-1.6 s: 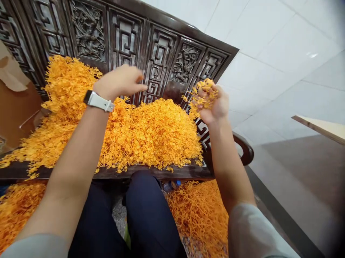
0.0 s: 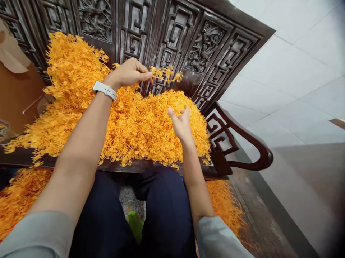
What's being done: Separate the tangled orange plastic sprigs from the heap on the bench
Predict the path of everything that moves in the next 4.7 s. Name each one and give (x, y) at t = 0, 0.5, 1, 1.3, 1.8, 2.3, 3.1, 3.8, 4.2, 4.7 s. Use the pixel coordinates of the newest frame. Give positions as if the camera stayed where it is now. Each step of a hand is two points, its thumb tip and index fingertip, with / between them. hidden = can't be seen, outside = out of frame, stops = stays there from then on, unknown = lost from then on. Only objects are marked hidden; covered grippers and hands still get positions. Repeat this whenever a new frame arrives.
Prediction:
orange plastic sprig: (163, 75) (173, 103) (177, 111) (183, 111) (198, 92) (202, 92) (183, 85) (155, 75) (182, 88) (187, 115)
left hand: (154, 78)/(149, 86) (167, 106)/(161, 106) (183, 101)/(172, 108) (193, 94)/(182, 108) (203, 97)/(201, 102) (209, 102)/(196, 100) (189, 91)/(185, 95) (169, 66)/(157, 69) (181, 99)/(184, 88) (179, 132)/(190, 113)

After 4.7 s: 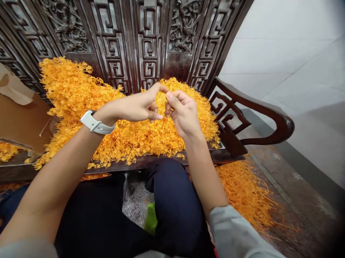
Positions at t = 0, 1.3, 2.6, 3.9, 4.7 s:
orange plastic sprig: (163, 102) (146, 92) (128, 78) (135, 77) (161, 101)
left hand: (160, 122)/(167, 99) (153, 98)/(152, 101) (127, 86)/(124, 92) (154, 95)/(148, 98) (173, 110)/(158, 118)
right hand: (168, 89)/(170, 102) (170, 91)/(167, 102) (166, 117)/(169, 96) (190, 165)/(168, 159) (161, 117)/(160, 126)

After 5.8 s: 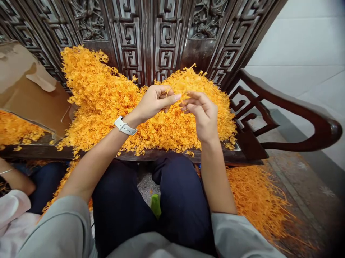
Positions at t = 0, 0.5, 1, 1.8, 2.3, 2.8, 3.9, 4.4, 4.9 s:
orange plastic sprig: (179, 90) (178, 86) (148, 69) (138, 83) (165, 110) hidden (140, 102) (168, 108) (170, 109)
left hand: (186, 96)/(168, 104) (186, 94)/(172, 101) (154, 78)/(147, 87) (147, 88)/(139, 99) (174, 116)/(156, 122) unknown
right hand: (187, 103)/(185, 96) (181, 103)/(184, 108) (179, 138)/(178, 134) (238, 98)/(217, 106) (170, 110)/(169, 113) (200, 108)/(192, 117) (176, 106)/(179, 99) (173, 102)/(171, 112) (166, 112)/(166, 114)

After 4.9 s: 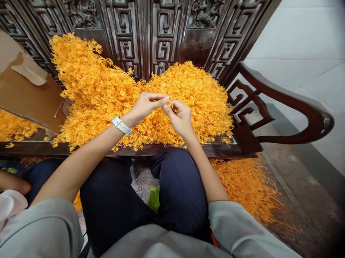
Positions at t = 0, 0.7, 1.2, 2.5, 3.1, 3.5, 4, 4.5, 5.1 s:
orange plastic sprig: (168, 102) (138, 82) (160, 105) (160, 107) (147, 98) (152, 101) (171, 108) (149, 96) (162, 98)
left hand: (171, 98)/(168, 102) (143, 83)/(143, 86) (162, 98)/(160, 101) (159, 103)/(157, 102) (147, 92)/(145, 93) (154, 85)/(151, 94) (167, 111)/(158, 117) (147, 99)/(140, 98) (156, 99)/(149, 106)
right hand: (164, 106)/(164, 109) (178, 109)/(184, 94) (166, 115)/(166, 120) (169, 119)/(169, 124) (171, 109)/(173, 107) (174, 109)/(172, 118) (191, 101)/(189, 111) (242, 105)/(256, 107) (172, 107)/(170, 107)

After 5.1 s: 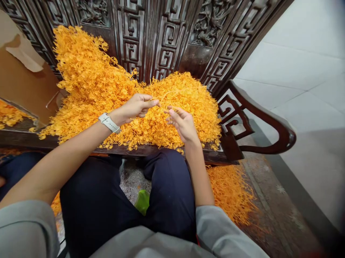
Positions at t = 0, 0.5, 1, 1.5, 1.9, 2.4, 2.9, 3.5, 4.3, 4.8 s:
orange plastic sprig: (164, 100) (134, 58) (153, 74) (174, 68) (165, 56) (138, 69) (120, 73) (133, 70) hidden hidden
left hand: (158, 101)/(152, 107) (127, 81)/(124, 85) (161, 90)/(163, 94) (180, 92)/(180, 94) (159, 82)/(157, 84) (143, 80)/(142, 82) (123, 78)/(120, 81) (139, 87)/(138, 85) unknown
right hand: (173, 110)/(170, 110) (171, 141)/(173, 146) (165, 115)/(163, 111) (184, 116)/(183, 123) (195, 118)/(191, 128) (155, 114)/(162, 99) (161, 123)/(156, 126) (150, 155)/(151, 164) (157, 145)/(159, 150) (160, 111)/(161, 112)

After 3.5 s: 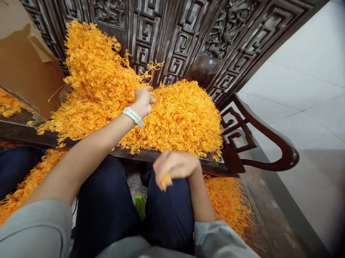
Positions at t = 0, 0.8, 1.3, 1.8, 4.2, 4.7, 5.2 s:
right hand: (163, 166)/(161, 175) (170, 155)/(169, 160) (172, 119)/(170, 119) (207, 214)/(192, 208) unknown

